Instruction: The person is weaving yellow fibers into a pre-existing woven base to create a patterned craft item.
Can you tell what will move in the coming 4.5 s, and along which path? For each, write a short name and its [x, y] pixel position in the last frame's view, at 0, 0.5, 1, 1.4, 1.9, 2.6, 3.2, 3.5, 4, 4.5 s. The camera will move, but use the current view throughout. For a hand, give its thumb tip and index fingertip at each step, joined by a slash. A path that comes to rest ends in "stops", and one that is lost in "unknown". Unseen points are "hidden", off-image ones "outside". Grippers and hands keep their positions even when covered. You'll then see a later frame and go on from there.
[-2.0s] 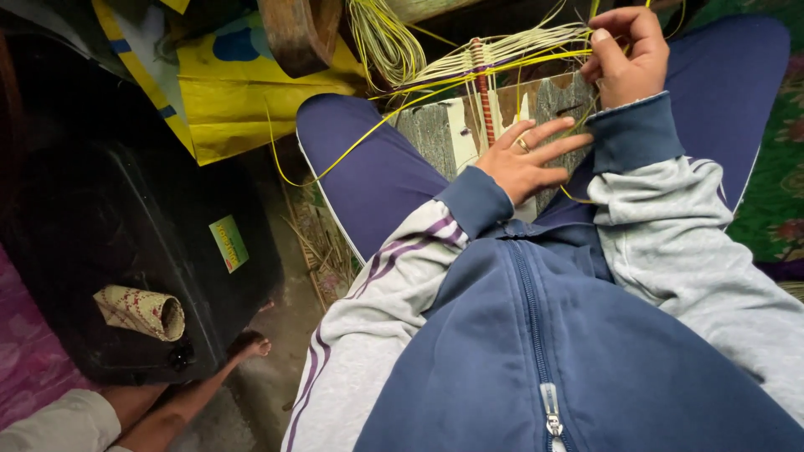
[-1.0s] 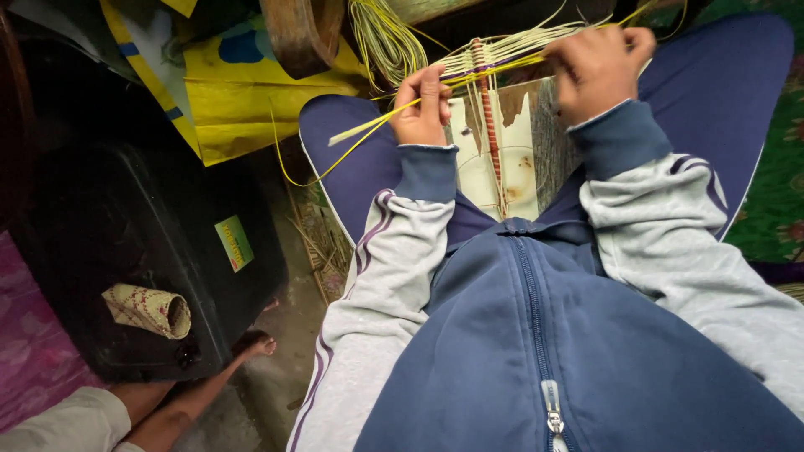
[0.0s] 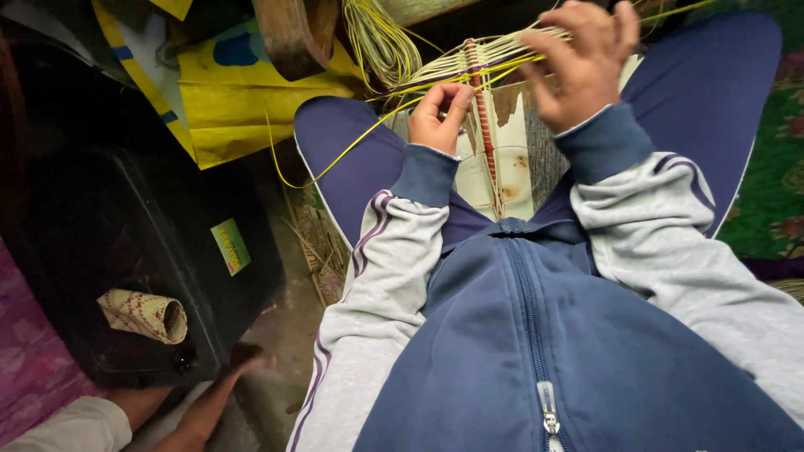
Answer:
yellow fiber strand: [528, 58] [594, 64] [503, 77] [485, 99] [491, 90] [436, 153] [455, 135] [430, 144] [447, 151] [428, 163]
left hand: [467, 94]/[468, 94] [472, 96]/[478, 106] [480, 110]/[482, 112] [465, 82]/[495, 120] [483, 102]/[496, 119] [472, 97]/[476, 109] [482, 113]/[491, 144] [469, 91]/[475, 109] [485, 113]/[489, 114] [472, 98]/[475, 102]
right hand: [525, 63]/[524, 40] [499, 98]/[489, 88] [523, 60]/[525, 56] [499, 90]/[498, 86] [510, 62]/[513, 64] [492, 93]/[485, 89] [532, 53]/[534, 52] [490, 97]/[488, 92] [529, 52]/[532, 52] [490, 92]/[491, 88]

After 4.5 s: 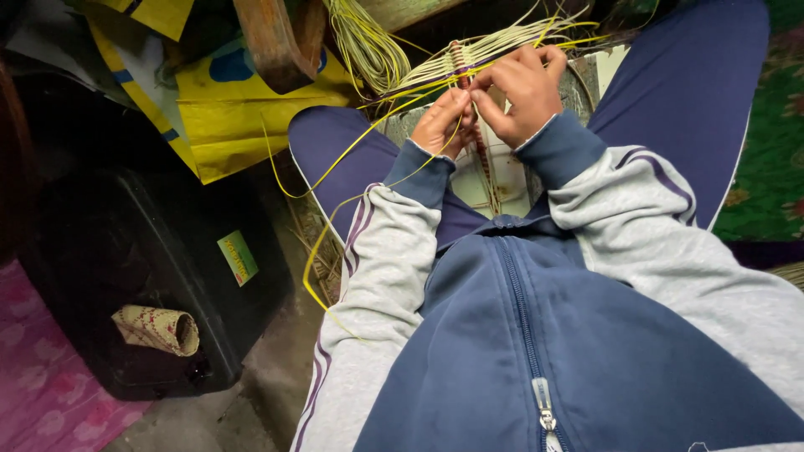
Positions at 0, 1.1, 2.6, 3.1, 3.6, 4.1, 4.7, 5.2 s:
yellow fiber strand: [421, 166] [440, 163] [449, 160] [435, 161] [435, 162] [416, 163] [459, 150] [429, 159]
left hand: [461, 98]/[464, 102] [480, 113]/[483, 118] [484, 109]/[485, 116] [463, 95]/[473, 110] [462, 97]/[463, 105] [447, 85]/[472, 110] [472, 107]/[479, 140] [463, 99]/[461, 108]
right hand: [476, 92]/[477, 88] [503, 65]/[501, 66] [522, 46]/[525, 46] [486, 93]/[484, 89] [477, 91]/[476, 87] [482, 93]/[480, 90] [523, 45]/[526, 42] [474, 95]/[474, 86]

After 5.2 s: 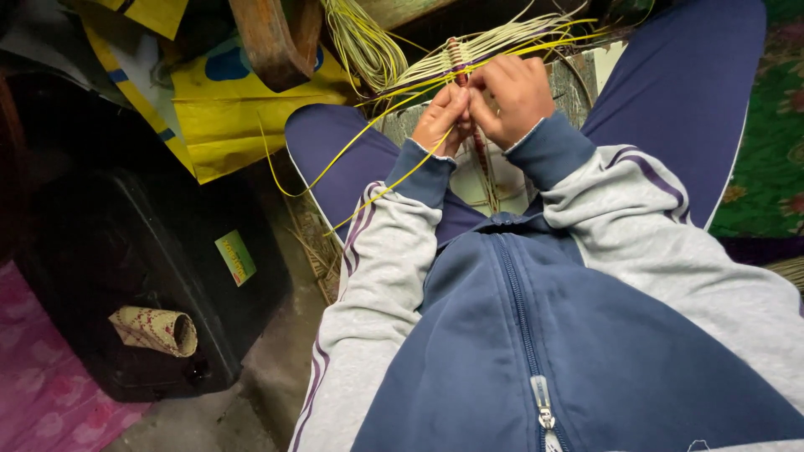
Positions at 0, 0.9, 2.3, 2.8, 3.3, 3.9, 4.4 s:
yellow fiber strand: [427, 157] [413, 162] [426, 163] [433, 141] [407, 150] [437, 86] [420, 111]
left hand: [461, 96]/[459, 105] [439, 138]/[440, 160] [459, 102]/[459, 102] [468, 111]/[473, 111] [465, 110]/[465, 94] [410, 83]/[414, 72] [449, 94]/[445, 83]
right hand: [472, 92]/[473, 83] [575, 13]/[575, 9] [500, 60]/[505, 61] [519, 41]/[535, 45] [439, 140]/[437, 135] [525, 50]/[528, 40] [467, 87]/[465, 80]

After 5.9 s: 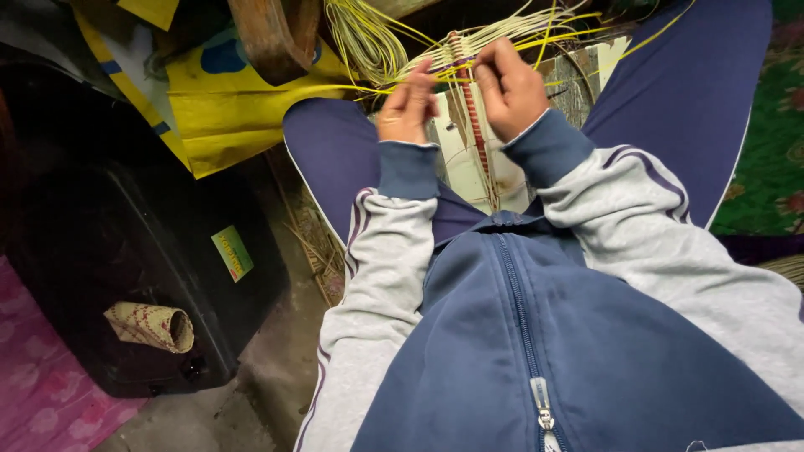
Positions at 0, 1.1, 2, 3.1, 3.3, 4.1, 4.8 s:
yellow fiber strand: [459, 70] [440, 75] [443, 71] [372, 53] [501, 79] [491, 58] [478, 72]
long yellow fiber strand: [546, 45] [565, 62] [566, 40] hidden hidden hidden hidden
left hand: [421, 78]/[425, 64] [382, 76]/[388, 58] [360, 74]/[363, 48] [331, 80]/[333, 66] [422, 75]/[419, 54] [453, 93]/[451, 94] [435, 99]/[442, 84]
right hand: [484, 72]/[480, 68] [486, 77]/[480, 77] [497, 66]/[495, 64] [510, 67]/[509, 66] [520, 44]/[510, 47] [509, 47]/[500, 49] [500, 57]/[493, 63]

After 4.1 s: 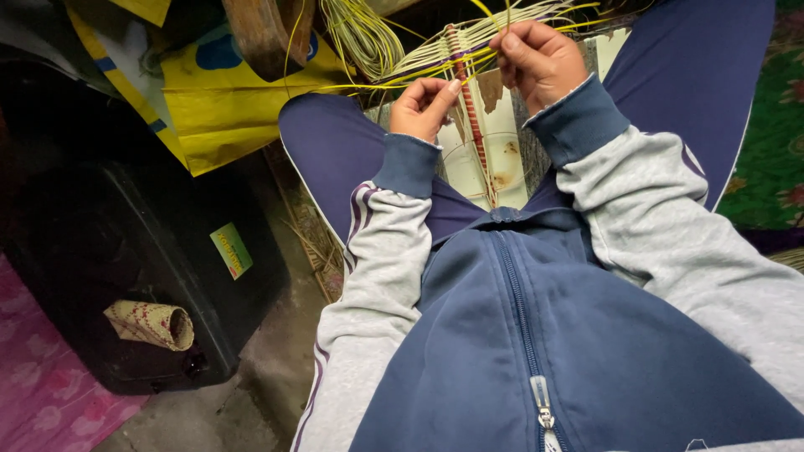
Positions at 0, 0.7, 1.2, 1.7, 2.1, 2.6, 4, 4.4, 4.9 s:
yellow fiber strand: [490, 53] [476, 67] [500, 69] [490, 65] [496, 64] [494, 67] [482, 58] [476, 60] [473, 58]
left hand: [452, 88]/[449, 90] [434, 95]/[440, 80] [472, 96]/[478, 90] [453, 87]/[458, 91] [477, 98]/[466, 76] [477, 93]/[473, 83] [455, 103]/[437, 91] [475, 96]/[466, 64] [410, 75]/[416, 70]
right hand: [508, 41]/[498, 43] [499, 52]/[492, 57] [531, 28]/[522, 28] [519, 34]/[512, 31] [531, 21]/[521, 21] [527, 24]/[516, 22] [511, 37]/[502, 38] [493, 73]/[490, 74] [545, 43]/[537, 48]

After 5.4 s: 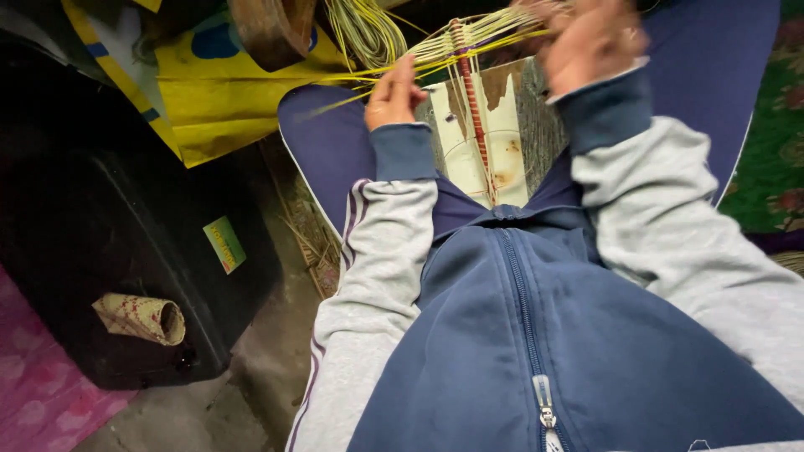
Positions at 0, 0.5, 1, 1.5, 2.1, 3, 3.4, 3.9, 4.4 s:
yellow fiber strand: [465, 54] [465, 53] [478, 47] [464, 52] [465, 54] [481, 56] [479, 60] [475, 63] [454, 72]
left hand: [407, 65]/[410, 63] [408, 65]/[409, 68] [393, 65]/[392, 64] [444, 69]/[445, 76] [436, 73]/[445, 79] [458, 76]/[464, 77] [461, 76]/[469, 78] [454, 90]/[466, 86] [448, 86]/[462, 80]
right hand: outside [520, 44]/[519, 43] outside/[582, 8] [495, 64]/[494, 40] [496, 58]/[500, 54] [502, 65]/[513, 65] [504, 66]/[514, 67] [492, 68]/[498, 68] [468, 94]/[461, 81]

